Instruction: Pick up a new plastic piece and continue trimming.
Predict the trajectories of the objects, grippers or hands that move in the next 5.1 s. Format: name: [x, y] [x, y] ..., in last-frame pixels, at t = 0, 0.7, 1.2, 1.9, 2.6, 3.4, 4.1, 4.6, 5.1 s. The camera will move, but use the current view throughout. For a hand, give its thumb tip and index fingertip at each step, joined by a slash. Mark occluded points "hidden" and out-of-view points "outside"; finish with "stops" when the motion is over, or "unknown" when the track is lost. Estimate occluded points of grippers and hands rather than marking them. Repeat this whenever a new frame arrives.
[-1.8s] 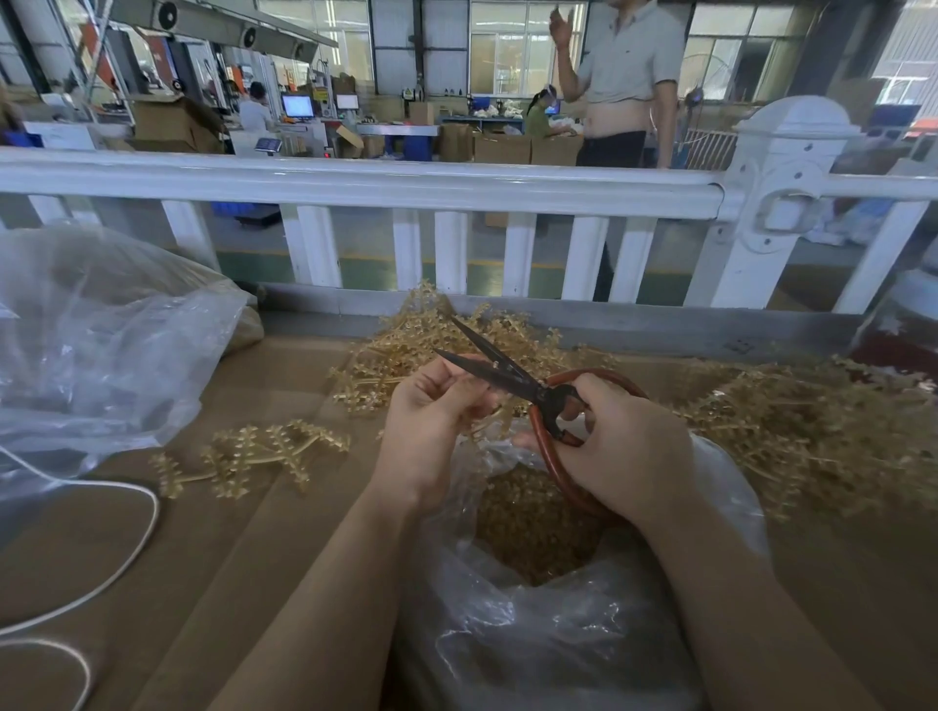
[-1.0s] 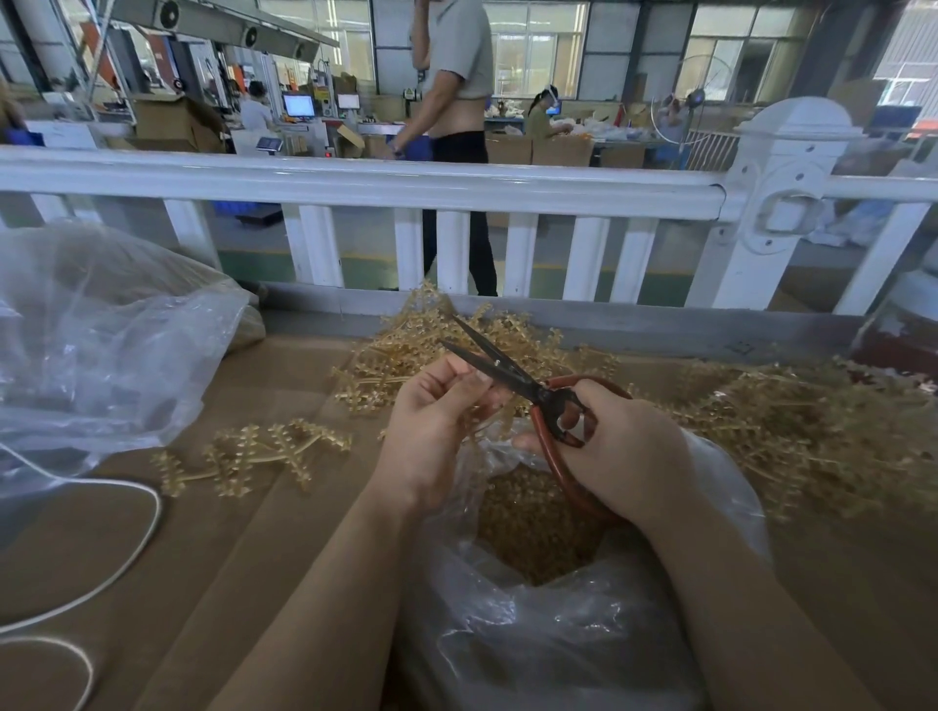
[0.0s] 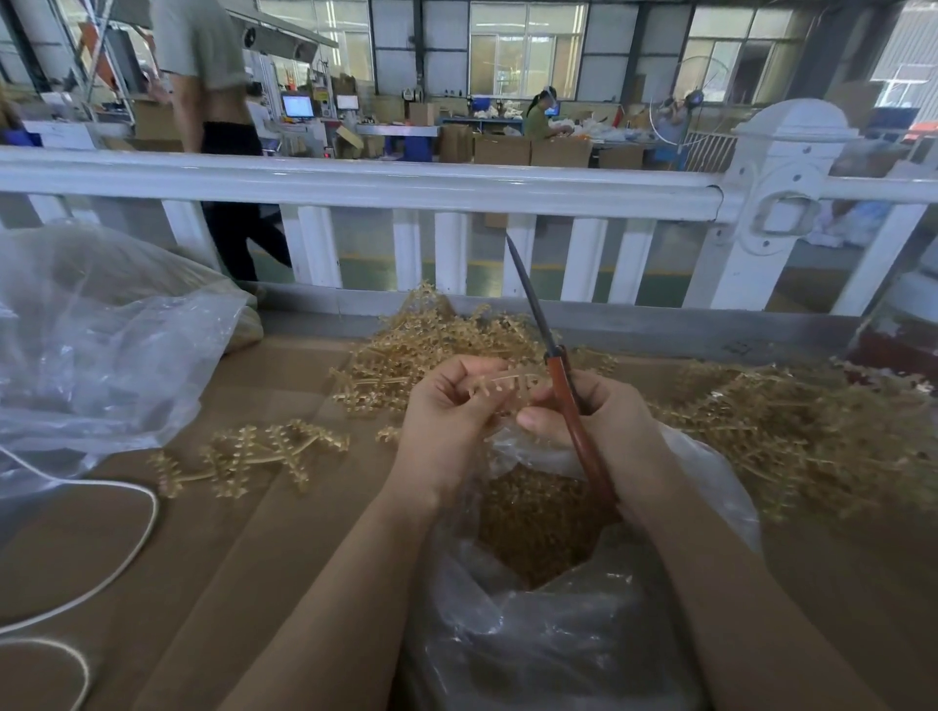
red-handled scissors: [557, 356] [637, 331] [612, 334] [538, 403] [537, 401] [541, 402] [542, 400] [548, 369] [554, 367]
amber plastic sprig: [507, 384] [563, 383] [501, 383] [480, 375] [477, 375] [484, 378] [485, 380] [521, 392] [500, 383]
left hand: [506, 383]/[508, 378] [559, 444]/[560, 422] [496, 380]/[491, 380] [477, 378]/[473, 368] [480, 383]/[478, 370] [483, 392]/[481, 376] [489, 394]/[488, 382] [526, 413]/[515, 402] [509, 393]/[508, 398]
right hand: [515, 420]/[525, 401] [575, 372]/[584, 360] [565, 366]/[576, 376] [500, 458]/[537, 412] [507, 451]/[545, 415] [512, 454]/[547, 417] [513, 445]/[548, 419] [520, 414]/[524, 409] [524, 415]/[532, 409]

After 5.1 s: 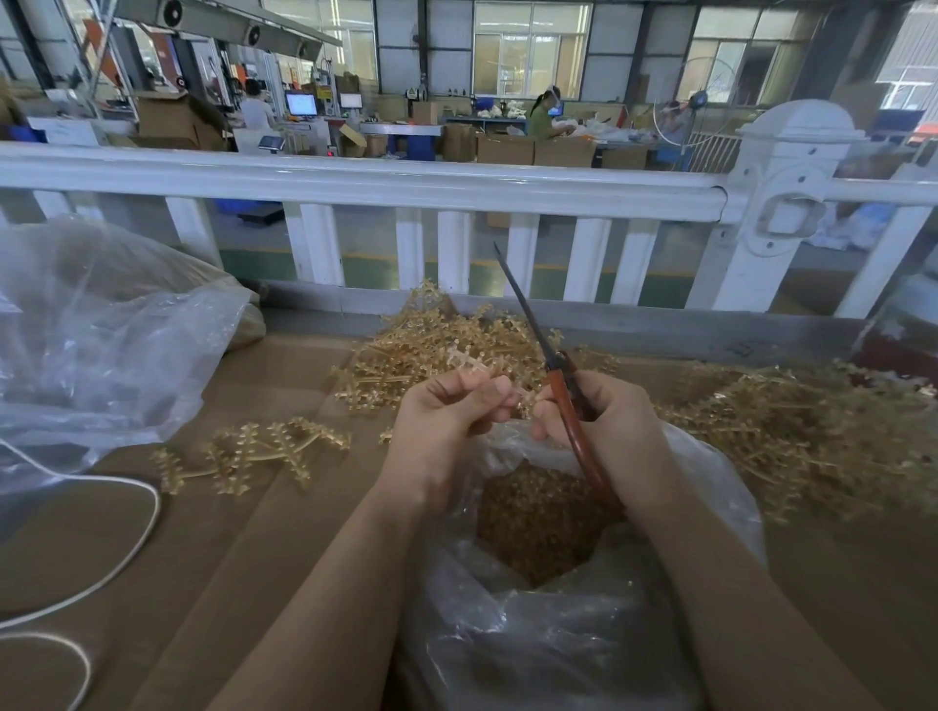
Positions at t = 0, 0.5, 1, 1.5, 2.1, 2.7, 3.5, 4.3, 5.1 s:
red-handled scissors: [555, 365] [543, 395] [546, 398] [546, 399] [545, 398] [544, 399] stops
amber plastic sprig: [501, 381] [480, 382] [487, 375] [480, 373] [480, 374] [484, 379] stops
left hand: [510, 390]/[509, 396] [481, 377]/[497, 380] [483, 377]/[486, 387] [482, 382]/[477, 368] [483, 381]/[489, 384] [485, 381]/[490, 387] [475, 378]/[480, 383] [474, 384]/[486, 381] [473, 383]/[487, 378]
right hand: [525, 413]/[533, 407] [506, 435]/[549, 402] [519, 427]/[562, 413] [520, 424]/[558, 413] [518, 421]/[556, 412] [516, 429]/[558, 421] [514, 432]/[551, 415] [511, 445]/[544, 416] [508, 447]/[557, 438]

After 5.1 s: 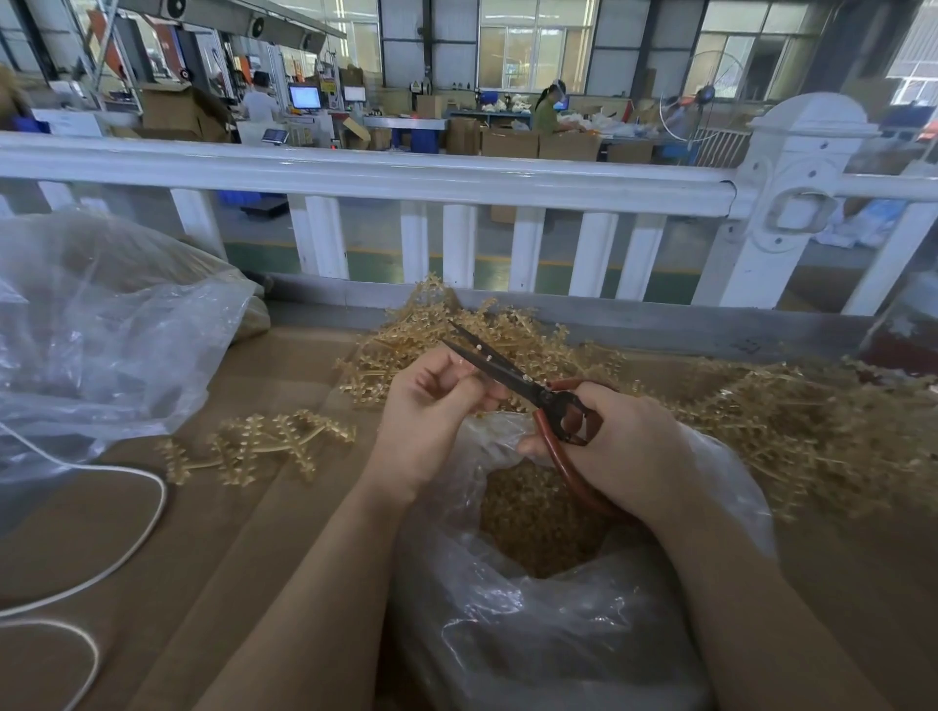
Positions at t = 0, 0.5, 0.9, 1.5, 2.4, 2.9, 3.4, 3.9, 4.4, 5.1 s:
red-handled scissors: [550, 400] [549, 405] [549, 404] [551, 399] [559, 374] [598, 356] [606, 347] [592, 352] [577, 353] [551, 394]
amber plastic sprig: [488, 375] [483, 372] [483, 372] [498, 380] [504, 376] [524, 393] [558, 416] [529, 381] [535, 393] [476, 365]
left hand: [483, 377]/[497, 373] [474, 369]/[487, 370] [475, 373]/[486, 367] [486, 380]/[502, 372] [495, 369]/[502, 366] [498, 355]/[486, 393] [556, 444]/[553, 445] [521, 377]/[529, 387] [533, 395]/[536, 402] [492, 370]/[497, 365]
right hand: [519, 441]/[566, 433] [524, 443]/[562, 436] [524, 449]/[558, 437] [520, 444]/[552, 422] [523, 416]/[540, 421] [552, 396]/[556, 395] [565, 391]/[566, 387] [547, 391]/[549, 395] [529, 394]/[542, 399] [520, 431]/[546, 399]

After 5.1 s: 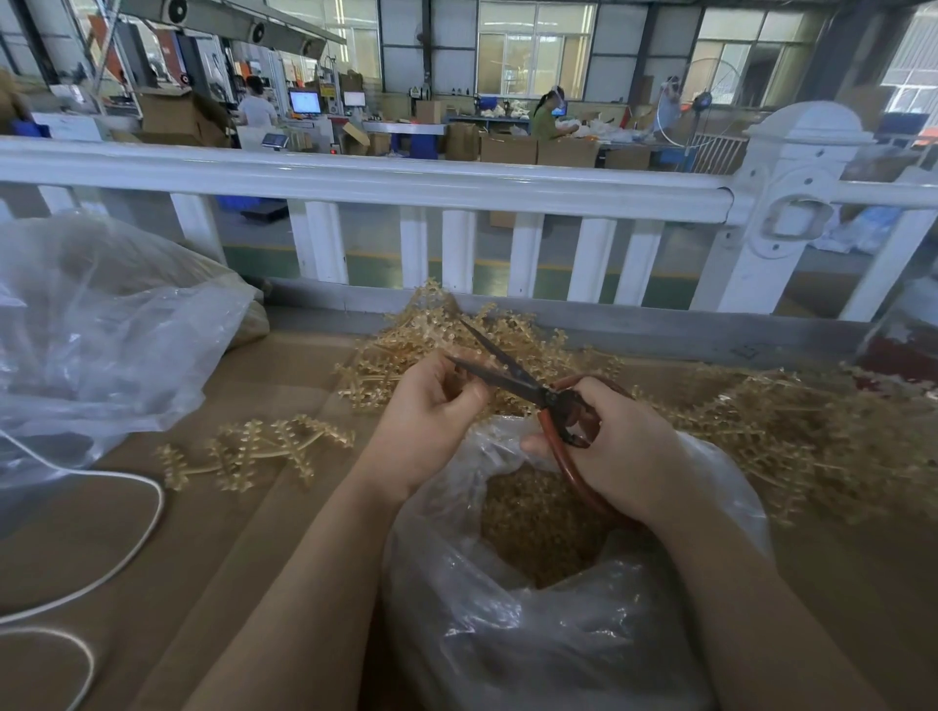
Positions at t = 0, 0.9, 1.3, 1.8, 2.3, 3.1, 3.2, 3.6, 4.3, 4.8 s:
red-handled scissors: [550, 400] [549, 407] [549, 405] [553, 406] [551, 403] [555, 404] [557, 399] [563, 373] [562, 376] [548, 396]
amber plastic sprig: [475, 371] [476, 375] [477, 377] [474, 382] [477, 381] [475, 380] [482, 389] [519, 391] [490, 411] [478, 409]
left hand: [491, 376]/[496, 371] [489, 380]/[497, 374] [495, 383]/[501, 385] [478, 377]/[478, 384] [491, 393]/[502, 391] [491, 380]/[485, 394] [491, 383]/[496, 389] [535, 418]/[536, 407] [509, 381]/[501, 407] [490, 370]/[499, 382]
right hand: [519, 438]/[545, 405] [522, 446]/[554, 431] [520, 445]/[551, 416] [522, 446]/[559, 432] [524, 440]/[557, 418] [528, 441]/[552, 420] [529, 433]/[556, 426] [532, 412]/[542, 420] [530, 416]/[548, 431] [511, 437]/[542, 403]

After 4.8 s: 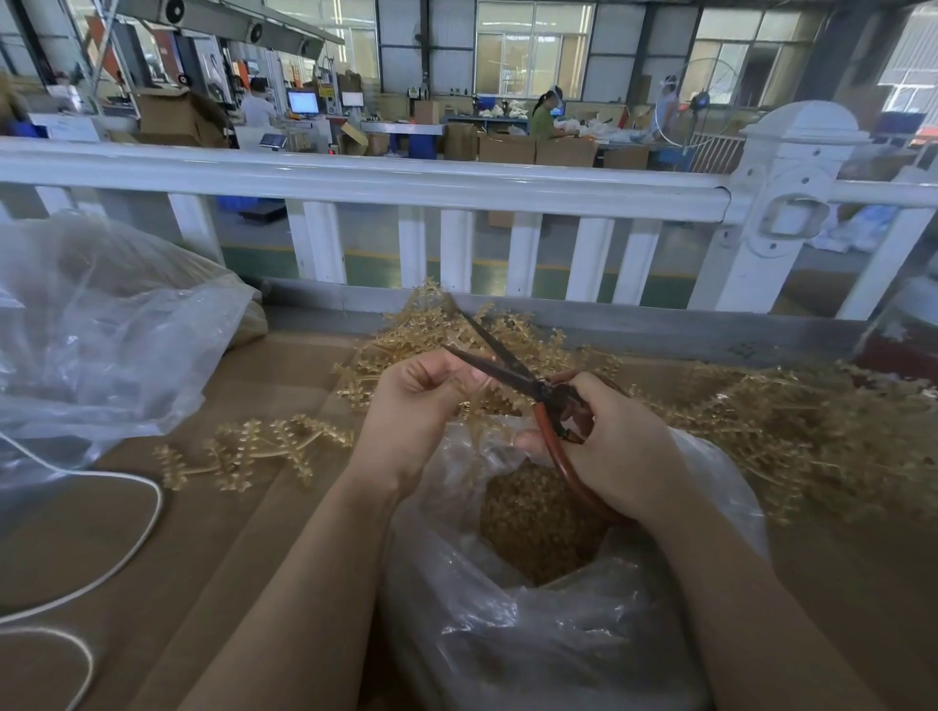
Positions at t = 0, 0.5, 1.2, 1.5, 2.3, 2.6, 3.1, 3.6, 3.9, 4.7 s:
red-handled scissors: [547, 394] [544, 399] [545, 396] [546, 397] [549, 397] [548, 400] [547, 405] [546, 402] [546, 400] [553, 376]
left hand: [489, 369]/[497, 381] [489, 385]/[500, 381] [493, 383]/[503, 382] [496, 385]/[507, 382] [480, 370]/[487, 371] [479, 379]/[487, 381] [470, 374]/[479, 374] [475, 374]/[486, 368] [480, 377]/[496, 365] [483, 369]/[489, 371]
right hand: [510, 436]/[540, 402] [509, 444]/[541, 411] [515, 433]/[551, 409] [517, 430]/[553, 410] [517, 439]/[544, 407] [519, 440]/[549, 419] [523, 448]/[559, 435] [517, 444]/[556, 435] [520, 443]/[554, 428] [513, 418]/[532, 416]

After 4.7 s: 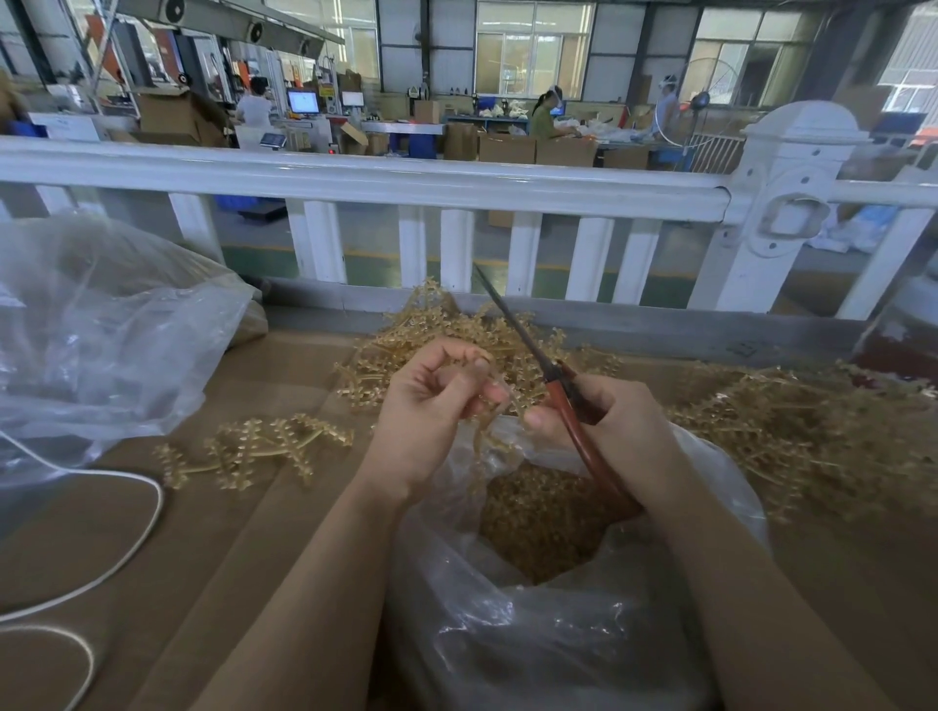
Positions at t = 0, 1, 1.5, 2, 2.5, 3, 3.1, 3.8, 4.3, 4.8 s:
red-handled scissors: [553, 375] [600, 347] [588, 344] [586, 339] [569, 355] [539, 401] stops
amber plastic sprig: [488, 408] [538, 382] [523, 380] [529, 386] [485, 373] [457, 373] [459, 374] [461, 374] [462, 373] [467, 378]
left hand: [483, 368]/[489, 370] [518, 405]/[523, 394] [511, 378]/[518, 394] [544, 427]/[539, 422] [505, 385]/[487, 388] [463, 377]/[445, 384] [462, 381]/[446, 384] [462, 382]/[447, 378] [473, 376]/[460, 385] [479, 378]/[474, 387]
right hand: [513, 417]/[532, 415] [554, 386]/[558, 386] [547, 390]/[548, 380] [545, 393]/[551, 377] [528, 402]/[546, 375] [513, 445]/[535, 420] [518, 445]/[540, 416] [517, 445]/[552, 421] [526, 436]/[550, 415] [524, 433]/[554, 415]

